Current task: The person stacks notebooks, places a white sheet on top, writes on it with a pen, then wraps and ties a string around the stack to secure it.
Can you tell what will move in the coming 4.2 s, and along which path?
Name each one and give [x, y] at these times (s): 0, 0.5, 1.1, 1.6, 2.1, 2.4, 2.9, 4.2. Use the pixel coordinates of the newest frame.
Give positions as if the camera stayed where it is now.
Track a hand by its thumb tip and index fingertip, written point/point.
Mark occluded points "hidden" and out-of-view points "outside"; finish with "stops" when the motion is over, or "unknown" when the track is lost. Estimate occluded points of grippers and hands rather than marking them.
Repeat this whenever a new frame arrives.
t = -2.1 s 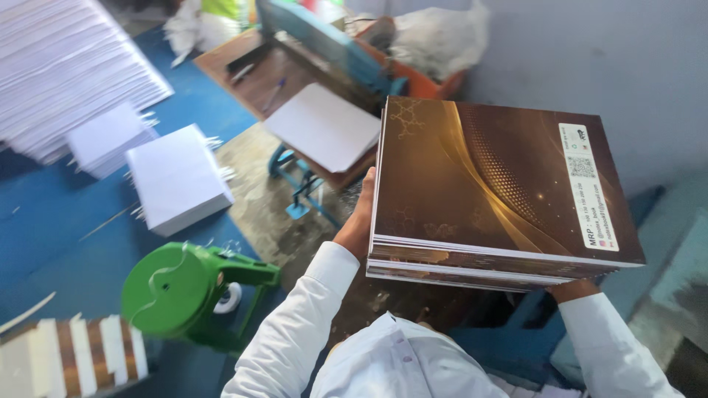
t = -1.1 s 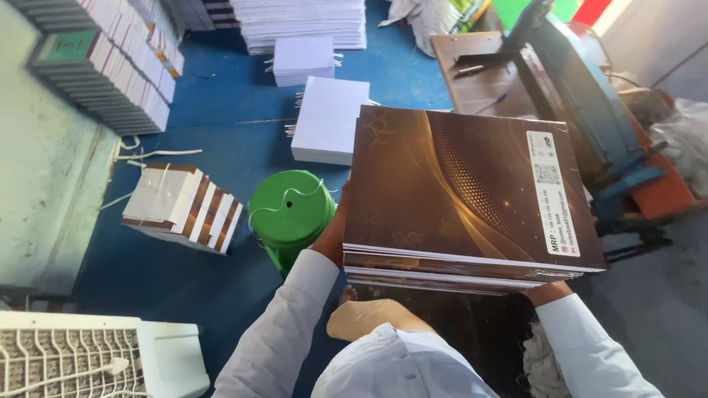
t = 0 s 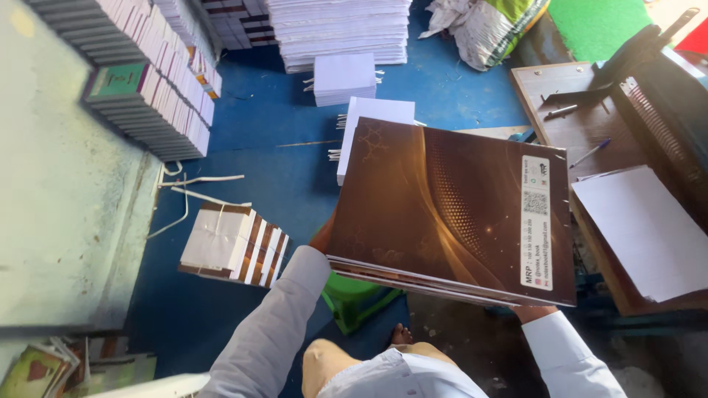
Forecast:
stack of brown notebooks: [451, 212] [400, 216] [380, 236] [382, 246] [379, 244] [381, 248] [379, 253] [359, 254]
left hand: [365, 193]/[384, 193] [323, 189]/[342, 198] [330, 197]/[347, 209] [341, 212]/[355, 223] [348, 228]/[354, 224] [350, 227]/[356, 218] [348, 212]/[347, 229] [344, 241]/[334, 235]
right hand: [529, 260]/[502, 261] [473, 286]/[451, 284] [430, 299]/[414, 301] [421, 293]/[407, 297] [421, 289]/[407, 294] [420, 290]/[406, 295] [423, 292]/[407, 299] [398, 270]/[393, 275]

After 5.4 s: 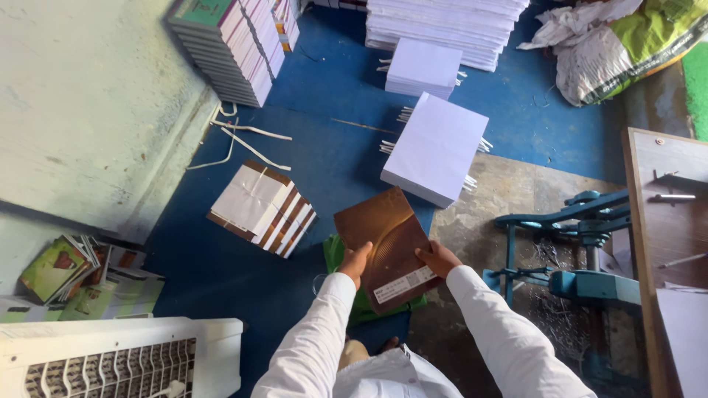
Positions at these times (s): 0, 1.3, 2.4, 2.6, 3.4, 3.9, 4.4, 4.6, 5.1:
stack of brown notebooks: [386, 250] [392, 247] [402, 228] stops
white paper sheet: [686, 343] [686, 343] [686, 343] [686, 343] [686, 343] outside [584, 221] [521, 225] [420, 211]
left hand: [369, 240]/[358, 245] [368, 246]/[371, 247] [432, 221]/[424, 207] [477, 226]/[475, 219] [515, 240]/[513, 237] [518, 236]/[515, 233] [570, 183]/[550, 205] [536, 193]/[524, 198] [401, 227]/[398, 226]
right hand: [415, 248]/[424, 246] [419, 248]/[419, 248] [488, 243]/[483, 242] [520, 263]/[518, 258] [656, 295]/[703, 299] [705, 298]/[702, 299] [594, 239]/[591, 227] [532, 243]/[525, 231] [445, 257]/[441, 248]

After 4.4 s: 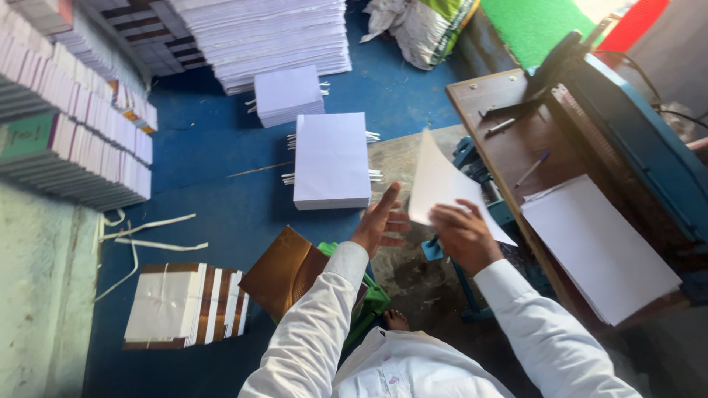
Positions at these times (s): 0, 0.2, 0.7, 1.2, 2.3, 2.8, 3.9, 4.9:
white paper sheet: [451, 193] [404, 222] [316, 252] [304, 279] stops
pen with blue cap: [532, 169] [532, 169] [532, 169] [532, 169] [532, 169] [532, 169] [537, 161] [493, 144]
left hand: [394, 190]/[402, 206] [377, 208]/[378, 212] [292, 286]/[291, 285] [283, 317]/[283, 319] [293, 301]/[272, 303] [293, 297]/[278, 302] [285, 304]/[274, 307] [289, 303]/[258, 315]
right hand: [438, 226]/[430, 218] [393, 254]/[380, 248] [343, 293]/[335, 287] [336, 275]/[331, 247] [330, 270]/[329, 250] [335, 270]/[331, 253] [511, 164]/[525, 164] [491, 143]/[486, 148]

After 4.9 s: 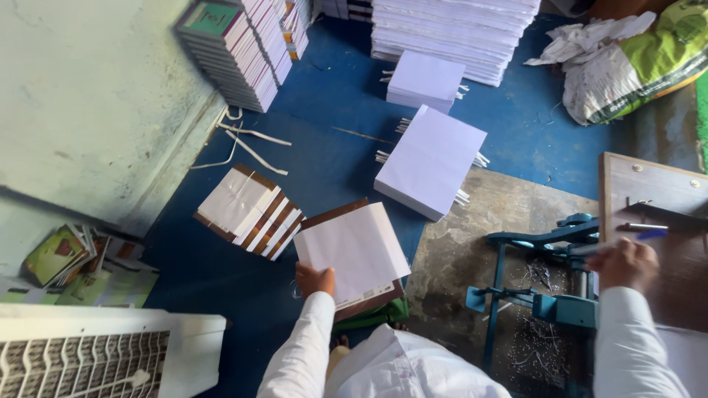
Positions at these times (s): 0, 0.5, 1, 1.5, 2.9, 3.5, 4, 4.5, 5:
pen with blue cap: [625, 240] [411, 245] [374, 260] [366, 258] [330, 273] [337, 268] [334, 255] [339, 277] [339, 254]
left hand: [330, 268]/[300, 262] [332, 267]/[322, 252] [334, 271]/[317, 257] [330, 275]/[322, 248] stops
right hand: [626, 239]/[616, 240] [420, 239]/[421, 237] [378, 269]/[380, 254] [373, 269]/[374, 254] [339, 267]/[341, 262] [345, 260]/[348, 256] [343, 250]/[347, 246] [349, 272]/[353, 266] [347, 247]/[351, 244]

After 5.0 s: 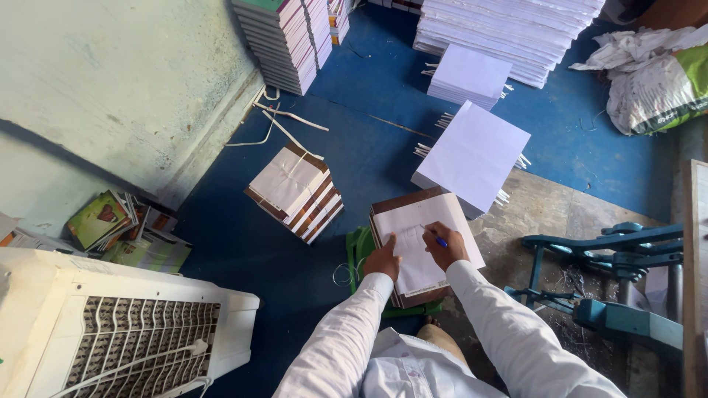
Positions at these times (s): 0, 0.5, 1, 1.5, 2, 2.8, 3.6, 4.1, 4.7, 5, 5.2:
pen with blue cap: [435, 237] [441, 245] [439, 231] [448, 257] [499, 248] [684, 268] outside outside stops
left hand: [399, 258]/[394, 232] [399, 257]/[394, 232] [399, 258]/[394, 232] [397, 259]/[394, 233] [398, 259]/[393, 234] [399, 257]/[395, 232] [400, 259]/[394, 235] [390, 257]/[378, 252] [391, 256]/[382, 253] [396, 246]/[386, 252] [398, 241]/[385, 251]
right hand: [425, 233]/[426, 230] [432, 240]/[432, 237] [431, 230]/[431, 228] [440, 256]/[440, 250] [488, 246]/[484, 242] [657, 267]/[659, 268] outside [578, 225]/[578, 223] [447, 245]/[457, 232] [444, 240]/[453, 239] [443, 240]/[452, 239]

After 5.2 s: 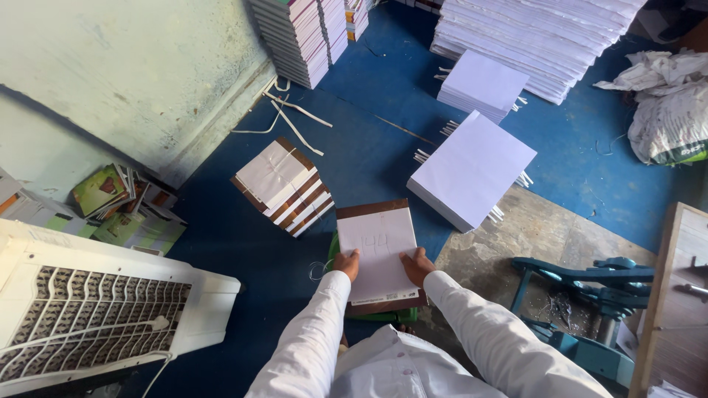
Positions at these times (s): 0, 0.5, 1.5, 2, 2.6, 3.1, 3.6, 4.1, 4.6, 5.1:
thin white string: [317, 270] [317, 270] [317, 270] [317, 270] [318, 266] [316, 257] [300, 265] [306, 264] [300, 268] [298, 264]
left hand: [358, 247]/[346, 255] [360, 243]/[347, 252] [344, 242]/[344, 251] [315, 262]/[321, 280] [337, 253]/[343, 259] [309, 251]/[314, 251] [267, 263]/[276, 258] [264, 261]/[274, 256] [265, 264]/[269, 259] [273, 255]/[282, 250]
right hand: [403, 252]/[415, 252] [401, 249]/[414, 251] [417, 245]/[416, 256] [436, 257]/[430, 272] [430, 242]/[420, 247] [448, 248]/[440, 250] [463, 234]/[459, 239] [493, 231]/[491, 235] [495, 229]/[493, 235] [614, 188]/[615, 202]

